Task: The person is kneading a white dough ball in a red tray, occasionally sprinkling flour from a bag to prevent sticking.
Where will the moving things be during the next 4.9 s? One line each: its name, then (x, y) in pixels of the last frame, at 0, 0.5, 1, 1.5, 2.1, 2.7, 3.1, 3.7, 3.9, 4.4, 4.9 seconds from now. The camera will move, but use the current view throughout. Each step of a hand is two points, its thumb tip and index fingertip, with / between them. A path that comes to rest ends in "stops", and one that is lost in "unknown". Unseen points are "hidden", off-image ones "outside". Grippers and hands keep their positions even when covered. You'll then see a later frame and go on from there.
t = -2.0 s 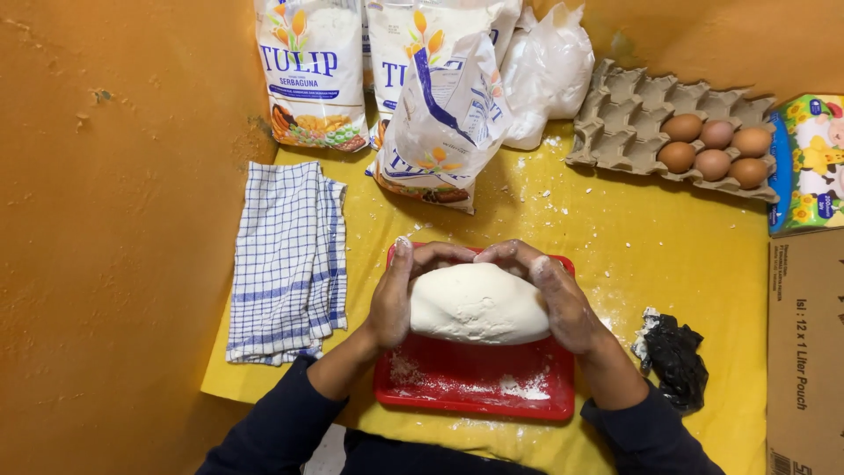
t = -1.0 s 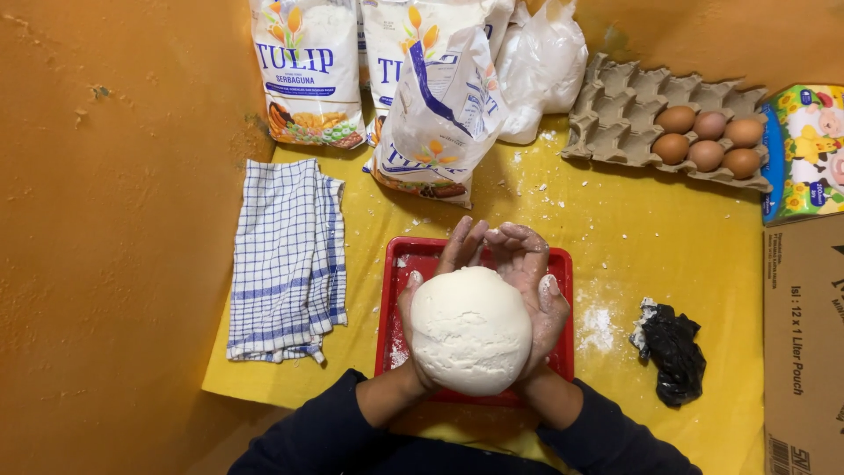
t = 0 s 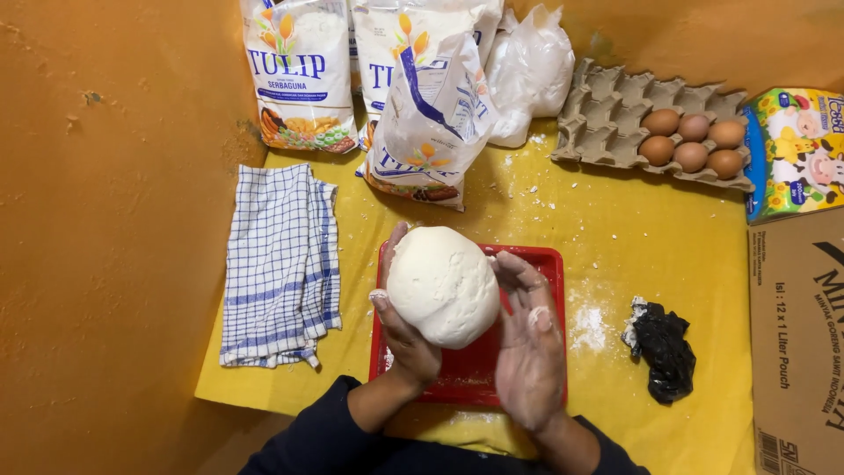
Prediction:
white dough ball: (442, 286) (459, 294) (465, 322) (480, 341) (466, 354) (491, 353) (462, 321) (472, 329) (471, 332) (465, 323) (464, 319)
left hand: (375, 296)/(402, 235) (428, 319)/(425, 235) (405, 275)/(448, 280) (445, 268)/(465, 301) (462, 274)/(467, 218) (399, 255)/(440, 230) (416, 310)/(431, 294) (449, 368)/(473, 353) (449, 366)/(462, 353) (452, 321)/(437, 279) (446, 363)/(457, 339)
right hand: (538, 308)/(508, 256) (506, 310)/(490, 252) (522, 263)/(486, 286) (547, 289)/(536, 270) (516, 301)/(491, 209) (558, 325)/(494, 298) (458, 319)/(483, 314) (493, 361)/(484, 328) (475, 377)/(478, 345) (477, 329)/(493, 299) (488, 359)/(476, 336)

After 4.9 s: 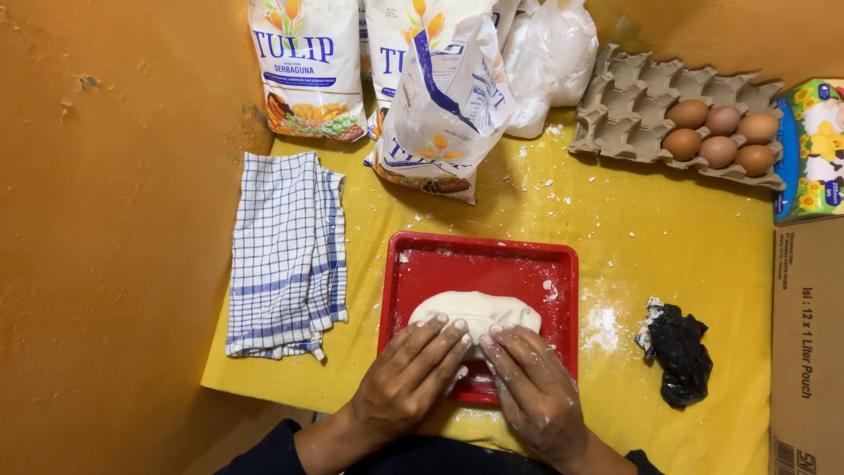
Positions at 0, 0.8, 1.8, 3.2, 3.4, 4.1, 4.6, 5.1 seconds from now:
white dough ball: (475, 322) (474, 314) (471, 311) (484, 316) (481, 319) (499, 316) (469, 330) (473, 304)
left hand: (455, 368)/(468, 342) (464, 347)/(444, 284) (446, 342)/(454, 308) (457, 281)/(455, 289) (451, 288)/(466, 272) (422, 278)/(453, 240) (441, 282)/(452, 261) (466, 313)/(458, 271)
right hand: (498, 363)/(487, 340) (479, 349)/(504, 274) (486, 344)/(483, 301) (488, 344)/(501, 258) (504, 359)/(512, 272) (500, 360)/(534, 312) (480, 376)/(469, 341) (492, 295)/(498, 263)

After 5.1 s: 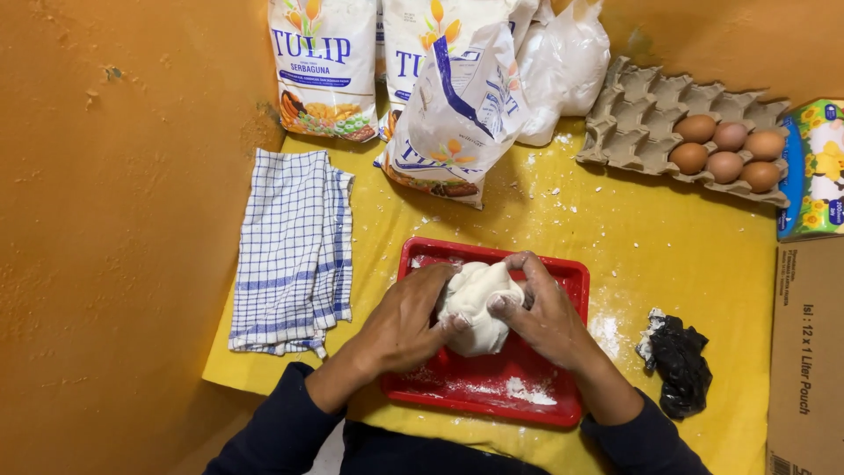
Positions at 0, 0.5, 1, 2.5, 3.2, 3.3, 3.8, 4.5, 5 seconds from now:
white dough ball: (479, 307) (477, 324) (477, 314) (471, 306) (480, 292) (483, 293) (482, 333) (479, 312) (479, 311)
left hand: (473, 316)/(464, 274) (463, 312)/(459, 277) (461, 255)/(467, 253) (458, 342)/(468, 273) (460, 322)/(454, 272) (476, 327)/(462, 268) (479, 401)/(467, 289) (475, 275)/(472, 271) (461, 284)/(461, 268)
right hand: (498, 300)/(504, 268) (519, 317)/(482, 314) (502, 258)/(478, 277) (475, 346)/(486, 274) (490, 323)/(494, 282) (496, 329)/(497, 285) (499, 366)/(510, 285) (498, 263)/(499, 277) (509, 270)/(514, 271)

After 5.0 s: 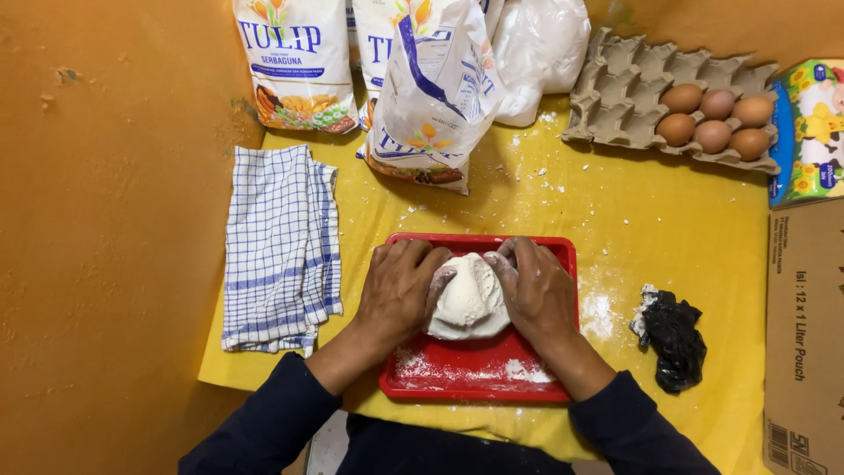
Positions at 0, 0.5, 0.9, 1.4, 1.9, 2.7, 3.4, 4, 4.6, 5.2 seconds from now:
white dough ball: (468, 298) (467, 294) (466, 288) (471, 283) (486, 287) (493, 290) stops
left hand: (449, 273)/(449, 257) (454, 368)/(464, 313) (449, 356)/(464, 300) (447, 333)/(466, 282) (464, 325)/(478, 296) (475, 315)/(479, 272) (484, 291)/(476, 248) (488, 247)/(467, 270) (487, 313)/(476, 252) (482, 298)/(486, 263)
right hand: (496, 256)/(502, 257) (475, 372)/(474, 319) (472, 352)/(479, 295) (483, 337)/(495, 282) (501, 335)/(506, 295) (517, 315)/(535, 275) (489, 294)/(506, 243) (510, 241)/(510, 271) (477, 339)/(515, 247) (490, 322)/(508, 274)

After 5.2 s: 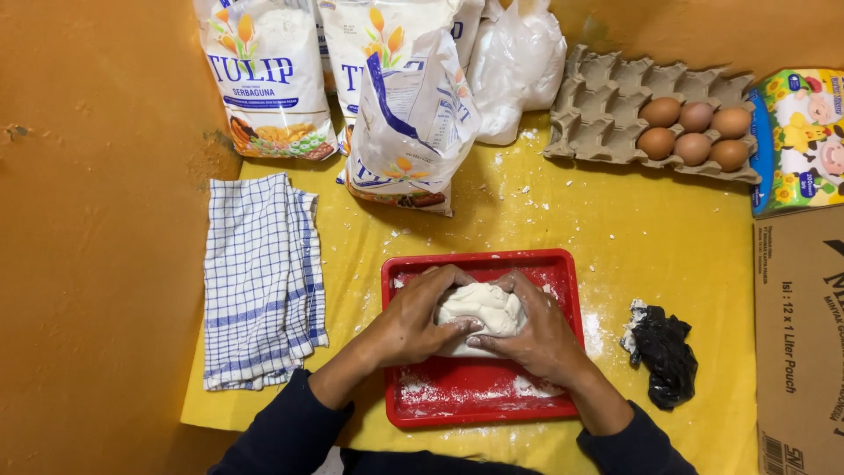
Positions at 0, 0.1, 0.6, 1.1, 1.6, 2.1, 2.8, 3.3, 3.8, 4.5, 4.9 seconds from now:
white dough ball: (480, 317) (483, 317) (480, 318) (484, 327) (483, 313) (486, 322) (482, 315) (484, 321) (492, 331) (492, 378) (497, 351)
left hand: (470, 326)/(473, 288) (470, 324)/(474, 292) (453, 312)/(475, 283) (456, 391)/(479, 296) (465, 335)/(472, 294) (462, 340)/(476, 284) (476, 281)/(465, 291) (465, 361)/(467, 294) (444, 339)/(451, 284) (454, 370)/(472, 312) (441, 389)/(472, 309)
right hand: (480, 348)/(497, 297) (480, 343)/(496, 303) (483, 355)/(489, 302) (481, 382)/(499, 293) (500, 328)/(497, 294) (512, 346)/(504, 289) (499, 277)/(503, 304) (502, 369)/(521, 293) (495, 368)/(534, 298) (477, 435)/(483, 377) (500, 384)/(493, 315)

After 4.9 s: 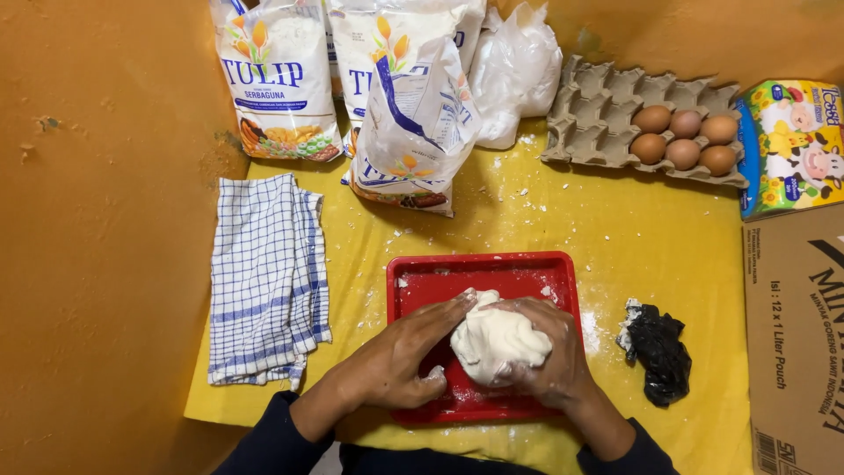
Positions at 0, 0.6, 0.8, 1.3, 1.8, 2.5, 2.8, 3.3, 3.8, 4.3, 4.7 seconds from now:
white dough ball: (497, 340) (487, 340) (485, 338) (479, 338) (478, 343) (481, 344) (486, 356) (495, 342) (490, 321) (479, 328) (480, 321)
left hand: (443, 378)/(473, 300) (499, 389)/(472, 294) (499, 377)/(473, 300) (480, 343)/(461, 302) (464, 343)/(467, 295) (465, 305)/(469, 290) (467, 309)/(481, 297) (473, 330)/(491, 282) (461, 291)/(482, 286) (463, 264)/(467, 311) (447, 284)/(466, 280)
right hand: (500, 370)/(493, 307) (532, 360)/(499, 289) (509, 351)/(501, 284) (485, 321)/(482, 285) (484, 329)/(477, 293) (477, 382)/(483, 295) (471, 398)/(483, 310) (475, 381)/(503, 291) (518, 315)/(496, 285) (501, 277)/(496, 310) (491, 331)/(495, 279)

